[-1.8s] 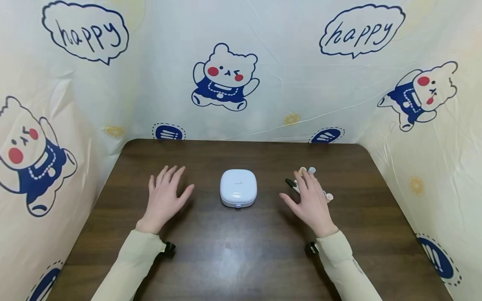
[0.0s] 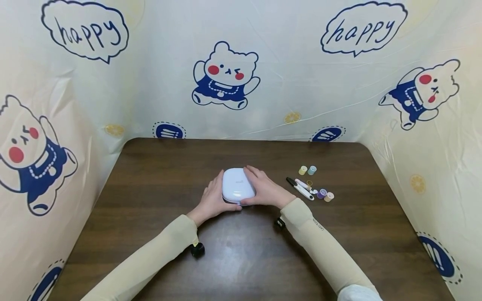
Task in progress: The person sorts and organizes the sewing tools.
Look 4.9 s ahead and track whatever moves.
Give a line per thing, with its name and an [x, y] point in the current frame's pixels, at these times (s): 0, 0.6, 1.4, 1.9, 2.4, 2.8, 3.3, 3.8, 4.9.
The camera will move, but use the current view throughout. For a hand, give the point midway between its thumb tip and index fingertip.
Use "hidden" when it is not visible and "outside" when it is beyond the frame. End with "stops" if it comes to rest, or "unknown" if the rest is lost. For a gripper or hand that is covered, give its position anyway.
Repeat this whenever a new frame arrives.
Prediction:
right hand: [236, 184] [236, 185] [236, 185] [237, 183] [238, 182] [240, 174] [245, 161] [247, 156] [250, 157]

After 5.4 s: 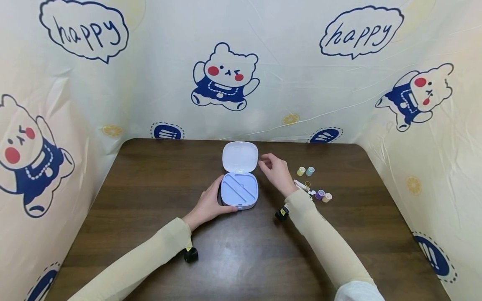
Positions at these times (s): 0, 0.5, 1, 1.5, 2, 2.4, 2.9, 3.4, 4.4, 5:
periwinkle divider tray: [240, 190] [240, 190] [239, 189] [239, 190] [240, 189] [241, 188] [258, 180] [278, 174] [273, 161] [272, 163]
right hand: [253, 161] [248, 180] [240, 195] [239, 196] [240, 195] [242, 192] [259, 186] [277, 179] [273, 168] [272, 168]

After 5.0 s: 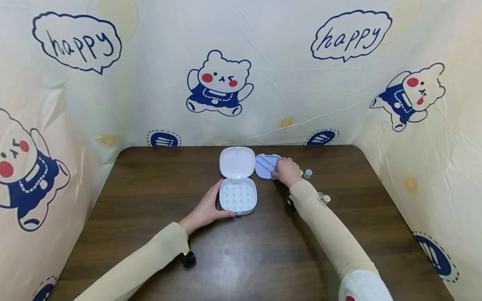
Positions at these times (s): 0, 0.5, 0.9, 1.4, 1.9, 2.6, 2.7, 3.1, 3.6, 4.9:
right hand: [269, 172] [269, 171] [271, 167] [277, 172] [292, 179] [312, 186] [314, 187] [320, 191] [321, 199] [319, 200]

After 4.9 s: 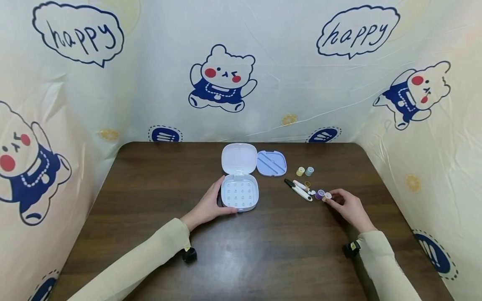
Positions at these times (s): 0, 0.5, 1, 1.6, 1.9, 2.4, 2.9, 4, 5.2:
peach thread spool: [327, 196] [329, 196] [326, 193] [302, 190] [292, 189] [278, 186] [264, 184] [237, 179] [228, 181]
right hand: [321, 198] [323, 197] [322, 195] [298, 192] [288, 191] [273, 187] [258, 185] [231, 182] [222, 182]

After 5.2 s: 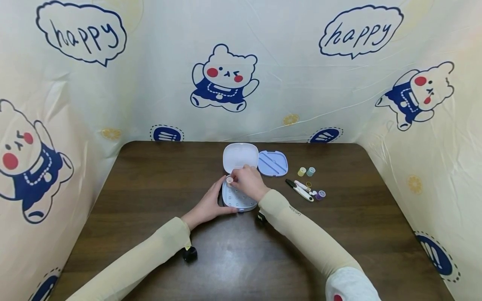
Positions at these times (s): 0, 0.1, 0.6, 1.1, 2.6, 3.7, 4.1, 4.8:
right hand: [224, 182] [224, 182] [224, 182] [223, 182] [247, 178] [291, 186] [307, 188] [314, 194]

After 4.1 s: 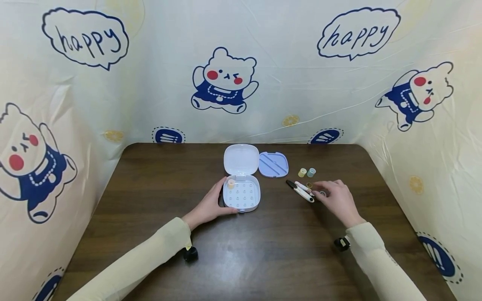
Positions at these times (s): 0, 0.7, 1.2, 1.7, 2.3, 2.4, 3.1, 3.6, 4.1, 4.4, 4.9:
purple thread spool: [320, 196] [320, 196] [321, 196] [321, 195] [316, 194] [314, 193] [294, 190] [282, 186] [272, 184] [264, 183] [252, 183]
right hand: [307, 189] [315, 195] [314, 196] [314, 196] [309, 195] [307, 195] [288, 191] [276, 187] [264, 185] [256, 183] [245, 185]

